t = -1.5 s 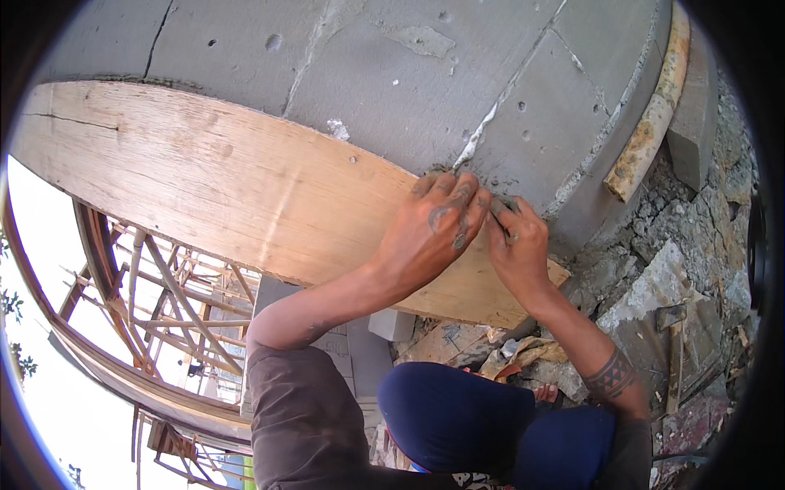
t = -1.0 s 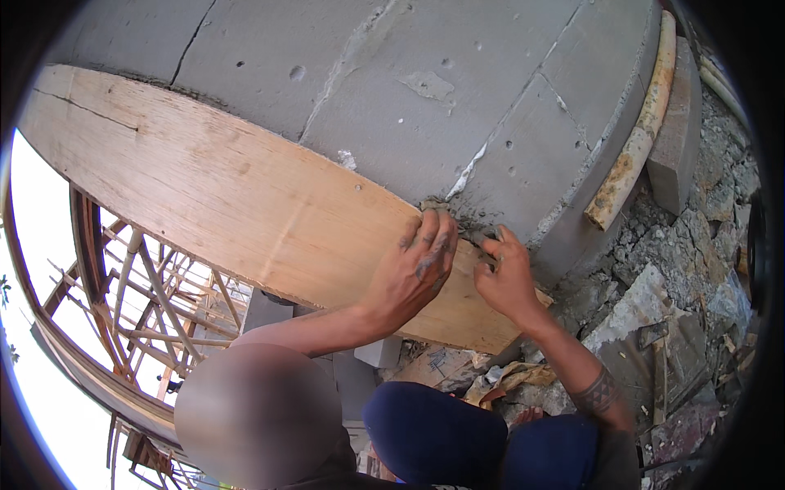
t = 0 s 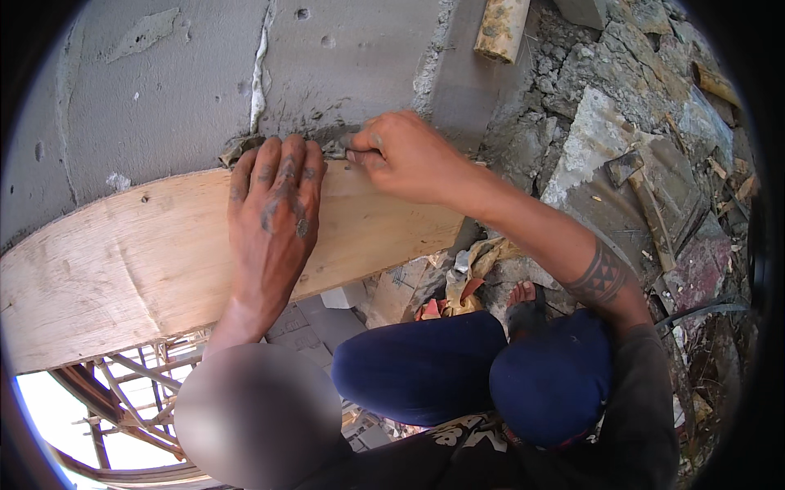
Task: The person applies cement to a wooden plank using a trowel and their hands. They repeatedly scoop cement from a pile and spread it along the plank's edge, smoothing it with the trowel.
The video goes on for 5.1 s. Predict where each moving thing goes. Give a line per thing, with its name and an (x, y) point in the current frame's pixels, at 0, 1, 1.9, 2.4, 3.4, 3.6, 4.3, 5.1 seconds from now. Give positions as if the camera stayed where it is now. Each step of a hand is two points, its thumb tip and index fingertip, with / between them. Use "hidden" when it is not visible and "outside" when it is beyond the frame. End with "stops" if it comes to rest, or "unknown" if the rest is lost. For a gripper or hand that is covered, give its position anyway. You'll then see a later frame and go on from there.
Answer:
left hand: (303, 185)/(308, 145) (227, 169)/(233, 150) (249, 208)/(257, 176) (264, 176)/(262, 143) (259, 202)/(268, 156) (288, 165)/(290, 119) (245, 306)/(174, 315) (241, 333)/(226, 305)
right hand: (367, 162)/(362, 157) (299, 164)/(295, 148) (303, 176)/(294, 153) (510, 186)/(507, 155) (622, 237)/(625, 223) (600, 228)/(604, 214) (351, 135)/(355, 128) (338, 146)/(345, 138)

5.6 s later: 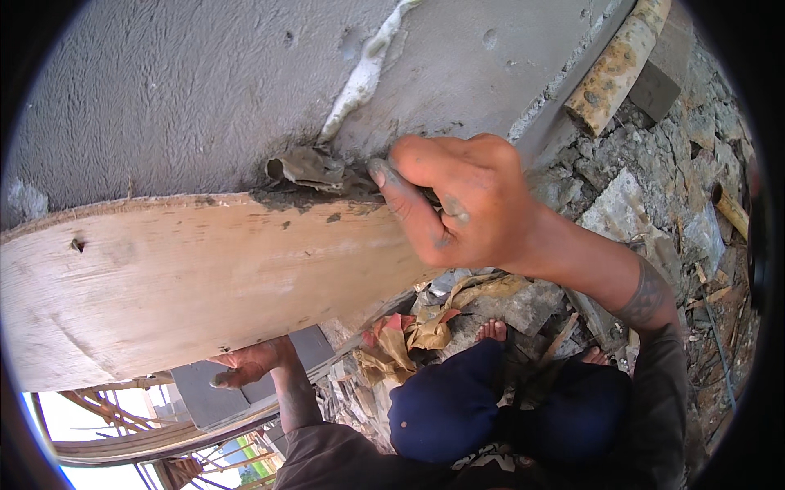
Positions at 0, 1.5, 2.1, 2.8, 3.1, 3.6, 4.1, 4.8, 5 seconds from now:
thin metal nail: hidden (406, 137) hidden hidden hidden (363, 177) (383, 149) (422, 100) hidden
cement-soaked grey paper wad: (307, 170) (307, 170) (355, 160) (308, 163) (299, 160) (300, 164) (323, 168) (332, 170) (340, 173)
left hand: (213, 385)/(187, 330) (214, 364)/(184, 318) (219, 358)/(190, 321) (223, 364)/(194, 320) (219, 370)/(189, 321) (212, 358)/(184, 316) (216, 385)/(193, 324) (214, 372)/(189, 322) (216, 364)/(194, 316)
right hand: (393, 187)/(414, 186) (417, 141)/(461, 153) (407, 127)/(453, 146) (331, 160)/(371, 169) (321, 160)/(358, 161) (404, 179)/(422, 162) (366, 174)/(400, 175) (425, 109)/(470, 119) (369, 133)/(400, 132)

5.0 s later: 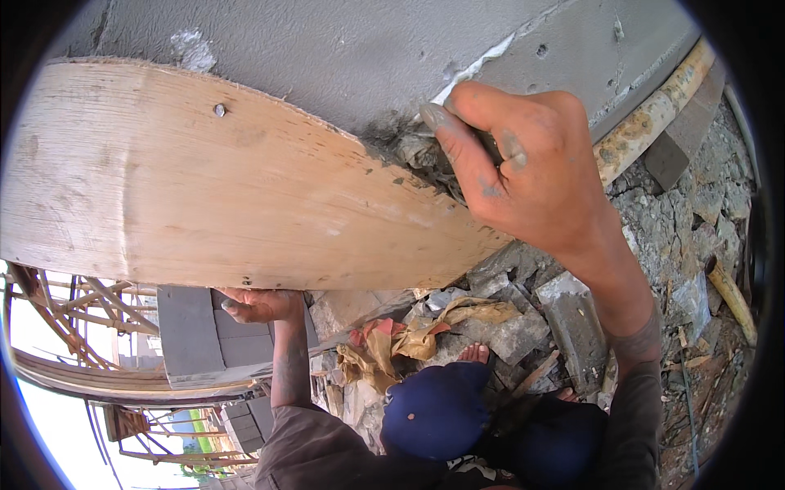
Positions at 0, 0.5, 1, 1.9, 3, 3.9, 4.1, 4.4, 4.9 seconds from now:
thin metal nail: hidden hidden hidden hidden (468, 204) (457, 193) (454, 190) (445, 180) (453, 185)
cement-soaked grey paper wad: (417, 149) (420, 148) (421, 147) (388, 146) (373, 142) stops
left hand: (216, 308)/(206, 259) (216, 309)/(203, 261) (209, 330)/(202, 266) (203, 311)/(197, 258) (198, 307)/(194, 253) (195, 322)/(188, 274) (197, 309)/(196, 255) (198, 306)/(194, 254) (197, 314)/(197, 260)
right hand: (446, 129)/(468, 133) (448, 159)/(464, 164) (440, 161)/(453, 165) (430, 184)/(438, 176) (488, 211)/(500, 209) (457, 203)/(470, 198) (471, 194)/(485, 193) (467, 185)/(477, 184) (455, 191)/(467, 187)

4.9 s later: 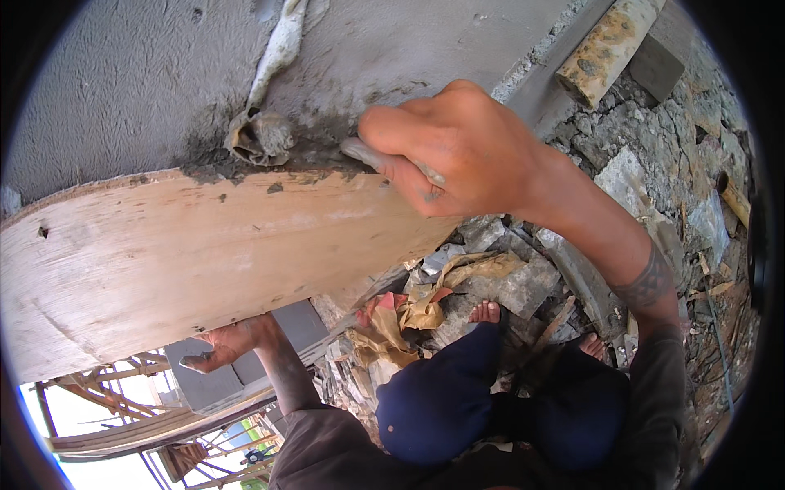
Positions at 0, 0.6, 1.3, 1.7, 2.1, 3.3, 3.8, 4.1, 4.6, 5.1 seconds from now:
thin metal nail: (382, 151) (399, 154) (404, 157) (407, 158) hidden hidden (418, 148) (425, 144) (434, 139) (437, 170)
left hand: (186, 358)/(171, 303) (184, 360)/(172, 304) (181, 354)/(168, 306) (181, 355)/(165, 307) (180, 363)/(167, 309) (184, 361)/(164, 321) (182, 359)/(163, 331) (182, 361)/(162, 336) (177, 352)/(156, 321) (173, 366)/(153, 330)
right hand: (389, 158)/(400, 151) (420, 159)/(437, 156) (402, 169)/(429, 158) (432, 154)/(446, 156) (411, 159)/(429, 149) (428, 172)/(445, 164) (455, 150)/(461, 146) (413, 168)/(426, 162) (458, 151)/(463, 145) (483, 184)/(470, 168)

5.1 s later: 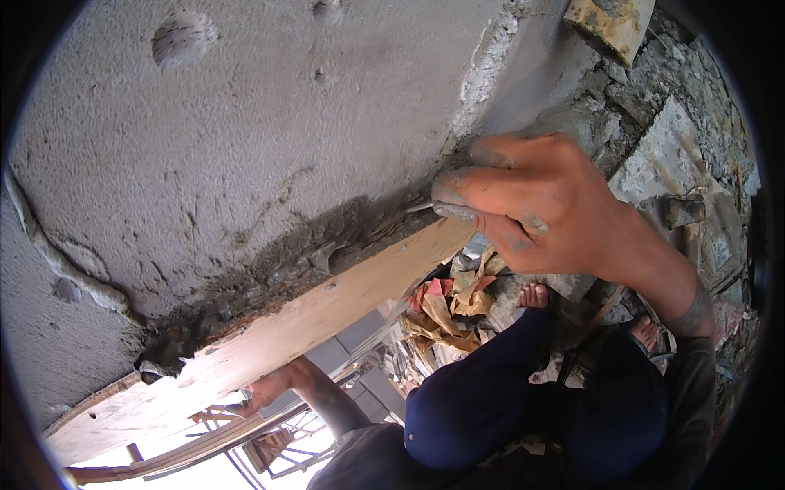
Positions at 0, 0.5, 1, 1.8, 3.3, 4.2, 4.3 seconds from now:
thin metal nail: (421, 207) (392, 235) (360, 265) (490, 164) hidden hidden hidden
long crumpled brown paper strip: (481, 272) (481, 272) (481, 272) (481, 272) (481, 272) (486, 287) (487, 283)
left hand: (229, 403)/(208, 373) (225, 396)/(210, 385) (227, 392)/(217, 398) (218, 378)/(203, 374) (493, 301)/(465, 274) (496, 297)/(486, 275) (495, 297)/(486, 274)
right hand: (488, 209)/(463, 197) (468, 237)/(439, 221) (427, 254)/(384, 246) (530, 175)/(525, 173) (732, 222)/(737, 207) (511, 266)/(509, 256) (512, 264)/(511, 254)

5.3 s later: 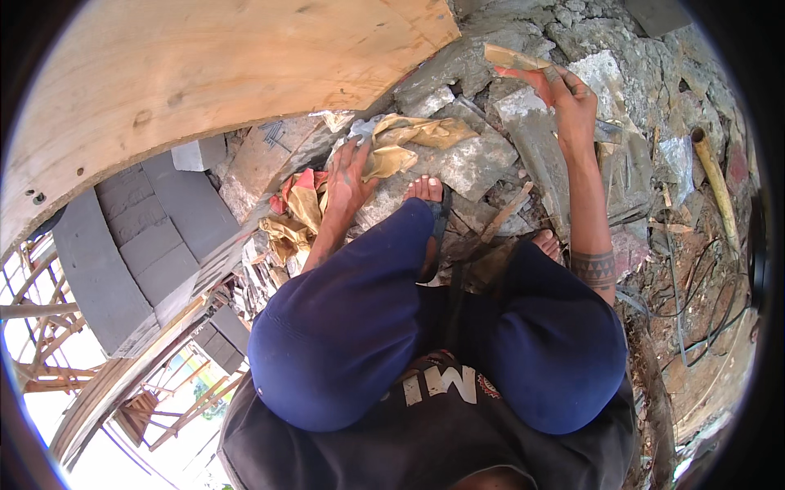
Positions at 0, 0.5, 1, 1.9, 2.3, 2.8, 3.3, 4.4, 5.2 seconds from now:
red and brown paper scrap: (520, 69) (463, 128) (450, 146) (469, 35) (464, 27) (450, 23) (447, 20) hidden hidden
left hand: (374, 180)/(366, 140) (372, 179)/(359, 156) (429, 143)/(435, 130) (479, 21)/(475, 20) (468, 19)/(463, 15) (460, 28)/(445, 14) (451, 15)/(443, 7) (436, 29)/(430, 18) (443, 45)/(439, 28)
right hand: (540, 74)/(532, 72) (478, 120)/(466, 107) (461, 149)/(445, 131) (468, 37)/(463, 34) (445, 23)/(449, 20) (439, 38)/(439, 29) (444, 26)/(444, 20) (544, 105)/(540, 91) (630, 185)/(633, 183)

